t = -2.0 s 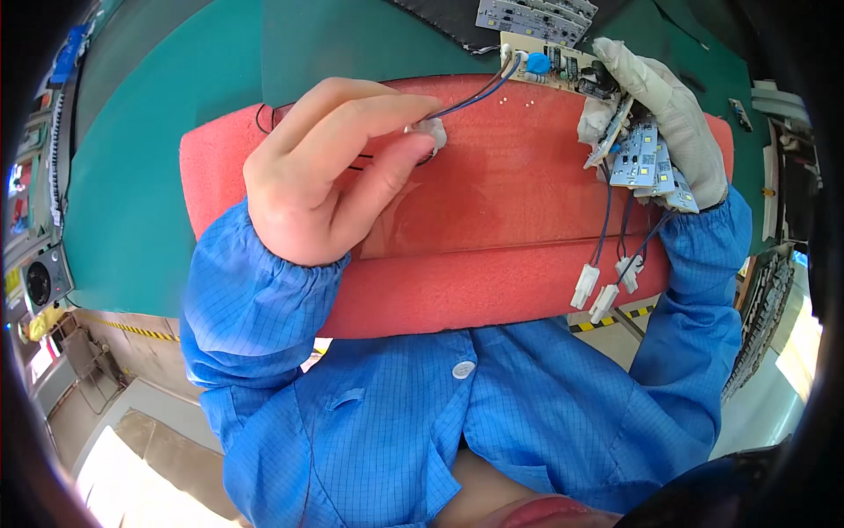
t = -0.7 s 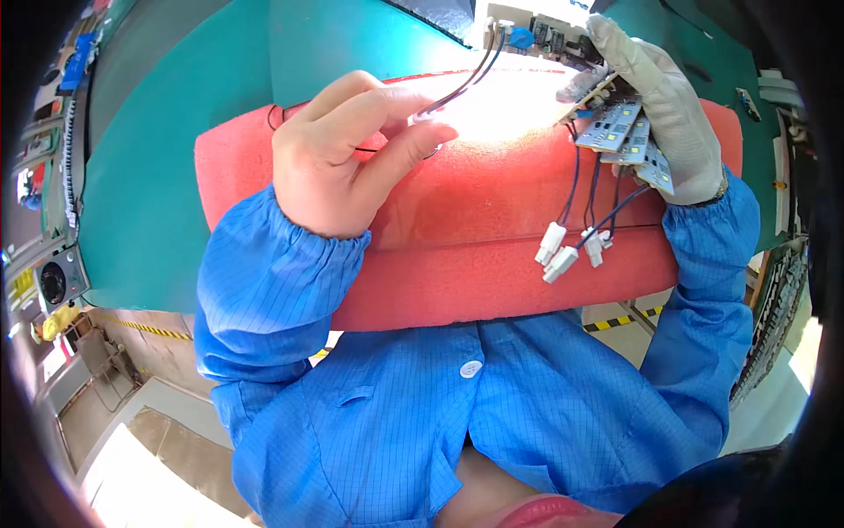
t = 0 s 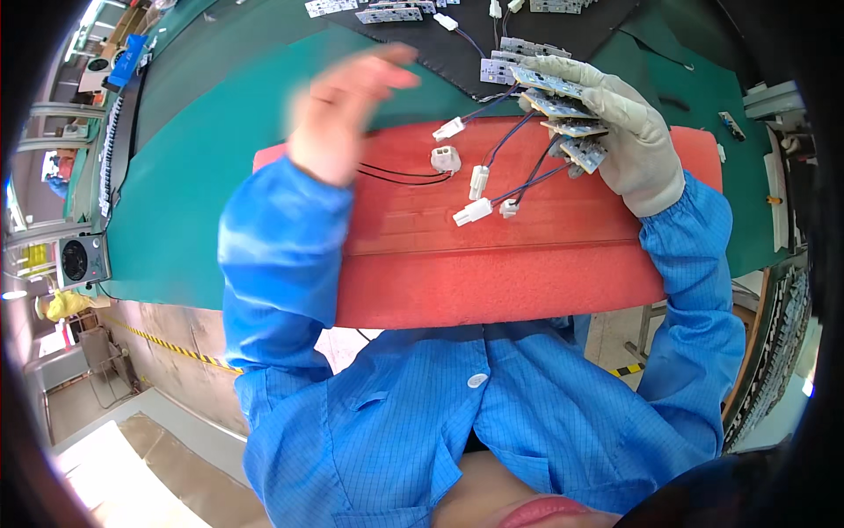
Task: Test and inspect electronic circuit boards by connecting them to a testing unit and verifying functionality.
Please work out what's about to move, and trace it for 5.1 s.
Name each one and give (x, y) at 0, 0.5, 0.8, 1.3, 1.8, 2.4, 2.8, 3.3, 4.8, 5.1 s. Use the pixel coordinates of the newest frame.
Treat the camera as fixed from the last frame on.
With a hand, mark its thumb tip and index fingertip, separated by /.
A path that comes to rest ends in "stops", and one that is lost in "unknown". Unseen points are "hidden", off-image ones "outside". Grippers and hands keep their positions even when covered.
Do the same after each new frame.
LED circuit board with wire and plug: (551, 83) (530, 94) (544, 106) (560, 123) (542, 117) (532, 101) (516, 96) hidden hidden hidden
LED circuit board with wire and plug: (559, 107) (566, 157) (571, 153) (589, 161) (599, 162) (592, 153) (571, 142) (557, 94) (549, 124) (542, 119)
LED circuit board with wire and plug: (575, 128) (591, 171) (592, 168) (610, 179) (623, 175) (616, 168) (592, 158) (576, 124) (604, 147) (602, 151)
LED circuit board with wire and plug: (583, 153) (608, 190) (608, 186) (623, 196) (640, 191) (634, 184) (611, 179) (587, 154) (627, 176) (627, 178)
left hand: (377, 69)/(391, 65) (444, 132)/(438, 121) (454, 142)/(436, 133) (470, 155)/(444, 146) (468, 158)/(448, 146) (456, 161)/(442, 134) (442, 167)/(429, 145) (308, 55)/(305, 46) (448, 159)/(442, 146) (447, 157)/(446, 138)
right hand: (592, 81)/(534, 62) (562, 107)/(528, 115) (577, 141)/(553, 99) (591, 155)/(568, 100) (584, 138)/(558, 89) (587, 137)/(556, 77) (572, 138)/(543, 77) (595, 92)/(541, 59) (583, 121)/(568, 84) (583, 117)/(557, 99)

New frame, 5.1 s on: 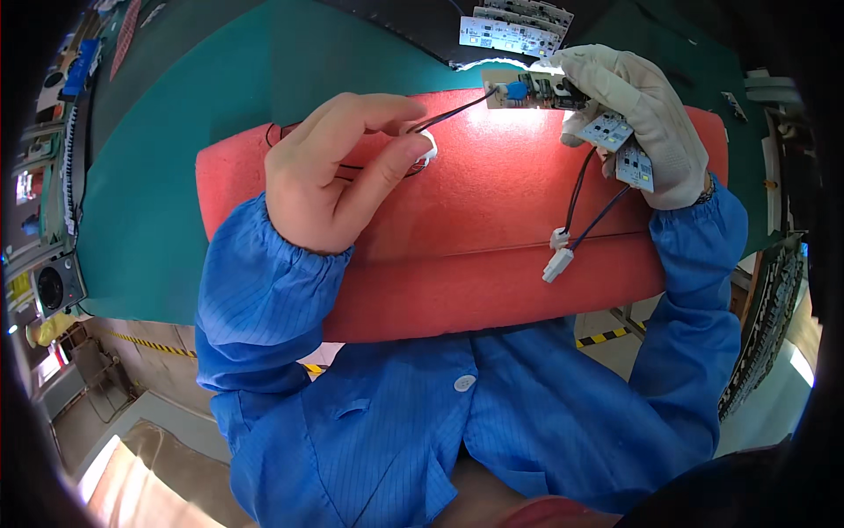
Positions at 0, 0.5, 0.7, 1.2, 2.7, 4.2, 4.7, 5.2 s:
LED circuit board with wire and plug: (534, 90) (539, 77) (544, 43) hidden hidden hidden hidden hidden
LED circuit board with wire and plug: (605, 131) (611, 125) (612, 110) (586, 68) (549, 104) hidden hidden hidden
LED circuit board with wire and plug: (634, 165) (637, 164) (631, 152) (612, 122) (642, 169) (564, 52) (555, 40) (560, 83)
left hand: (413, 139)/(410, 115) (421, 144)/(413, 114) (409, 122)/(406, 103) (419, 74)/(420, 40) (419, 136)/(413, 120) (455, 108)/(465, 87) (432, 89)/(432, 72) (425, 132)/(422, 116)
right hand: (584, 89)/(550, 65) (599, 72)/(579, 56) (624, 68)/(584, 51) (624, 75)/(566, 15) (592, 82)/(556, 71) (632, 81)/(585, 24) (614, 67)/(559, 35) (596, 115)/(581, 40)

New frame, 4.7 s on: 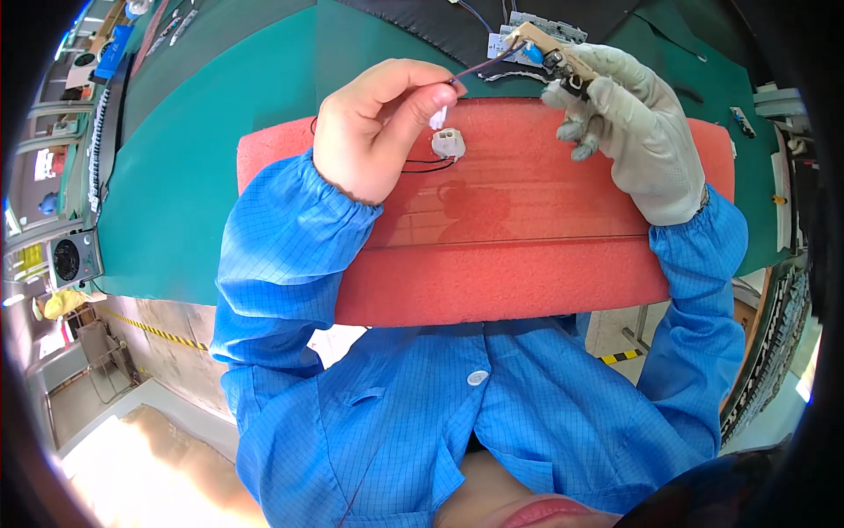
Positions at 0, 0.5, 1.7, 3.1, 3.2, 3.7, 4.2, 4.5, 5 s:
LED circuit board with wire and plug: (554, 57) (560, 95) (540, 81) hidden hidden hidden hidden hidden hidden
LED circuit board with wire and plug: hidden hidden hidden (557, 67) (568, 75) (552, 86) (532, 89) (531, 80) outside
LED circuit board with wire and plug: hidden hidden hidden (588, 133) (592, 130) (611, 130) (603, 135) (596, 126) (596, 76)
LED circuit board with wire and plug: hidden hidden hidden (614, 160) (618, 158) (629, 153) (618, 153) (614, 145) (618, 116)
left hand: (448, 100)/(449, 85) (442, 137)/(440, 122) (448, 147)/(440, 122) (439, 125)/(443, 103) (439, 132)/(442, 112) (442, 139)/(441, 127) (430, 143)/(436, 125) (424, 140)/(434, 119) (291, 32)/(289, 33)
right hand: (604, 79)/(559, 52) (594, 125)/(580, 57) (579, 79)/(576, 75) (597, 100)/(555, 67) (603, 109)/(568, 62) (606, 79)/(590, 83) (575, 69)/(573, 110) (573, 53)/(572, 125) (619, 63)/(568, 43)

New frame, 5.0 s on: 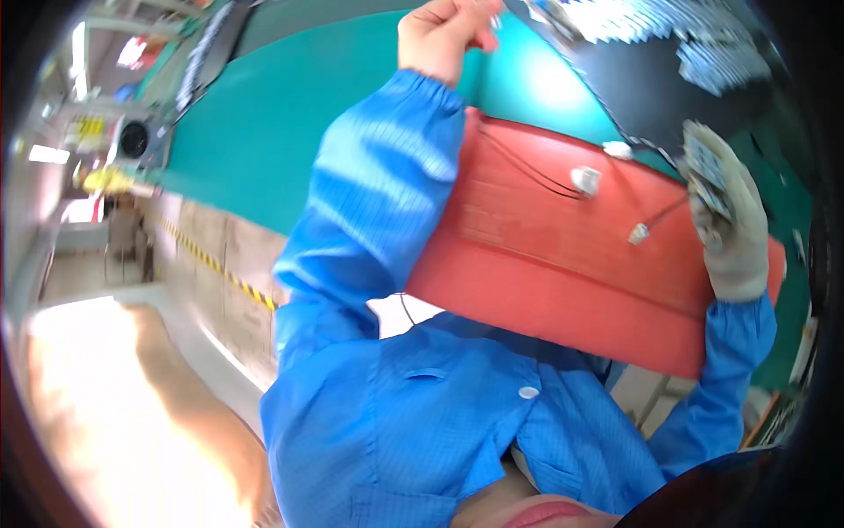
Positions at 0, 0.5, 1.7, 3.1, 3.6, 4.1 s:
LED circuit board with wire and plug: (705, 161) (715, 178) (661, 156) hidden hidden hidden
LED circuit board with wire and plug: (712, 198) hidden (706, 237) (687, 137) (681, 155) (659, 168)
left hand: (486, 20)/(478, 20) (636, 188)/(639, 167) (576, 157)/(584, 143) (611, 169)/(613, 152) (593, 181)/(586, 162) (577, 166)/(587, 146)
right hand: (725, 157)/(692, 127) (734, 190)/(716, 138) (696, 163)/(674, 166) (715, 168)/(693, 121) (703, 184)/(707, 145) (689, 155)/(672, 167)

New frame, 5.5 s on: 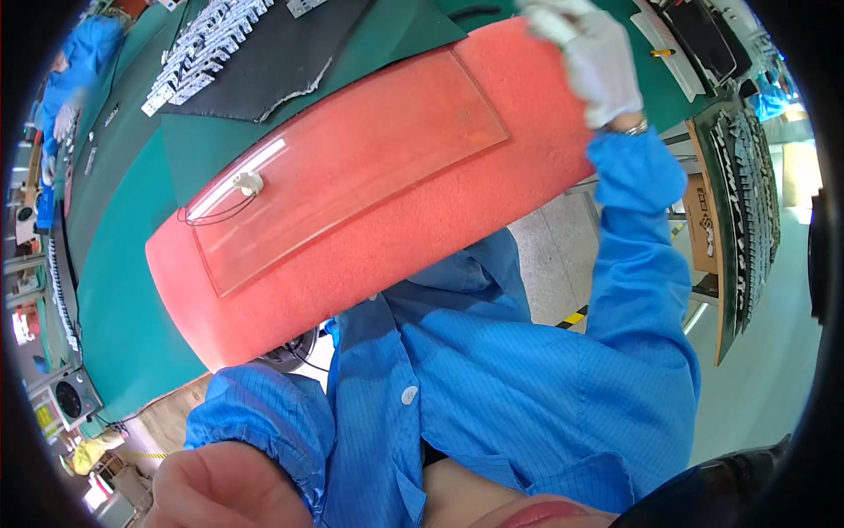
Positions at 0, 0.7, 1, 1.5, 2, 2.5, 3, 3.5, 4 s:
right hand: (574, 28)/(557, 6) (604, 7)/(601, 16) (542, 18)/(541, 32) (462, 45)/(458, 45) (464, 98)/(470, 25) (464, 104)/(469, 29) (463, 103)/(469, 28) (462, 107)/(472, 27) (464, 114)/(473, 28)

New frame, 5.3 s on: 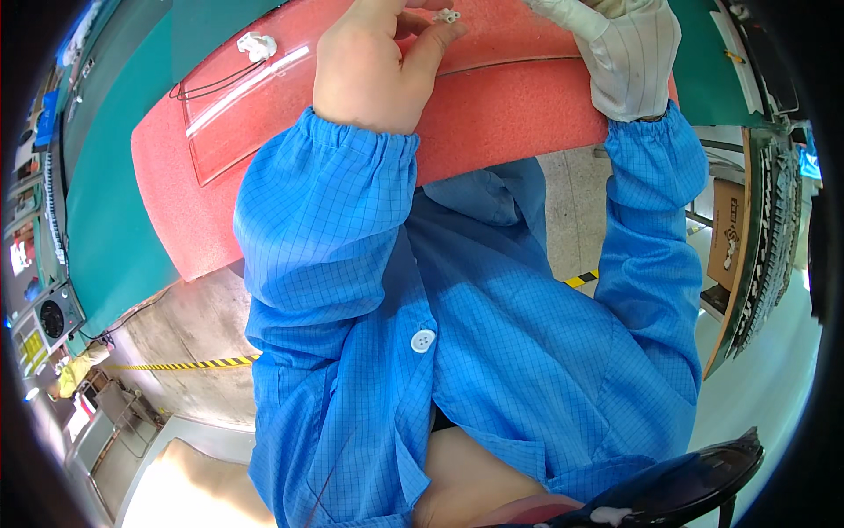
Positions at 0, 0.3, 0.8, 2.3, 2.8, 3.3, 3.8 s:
left hand: (440, 29)/outside (441, 31)/outside (437, 35)/outside (446, 39)/outside (441, 41)/outside (417, 38)/outside (419, 40)/outside
right hand: (537, 1)/outside (534, 1)/outside outside outside outside outside outside

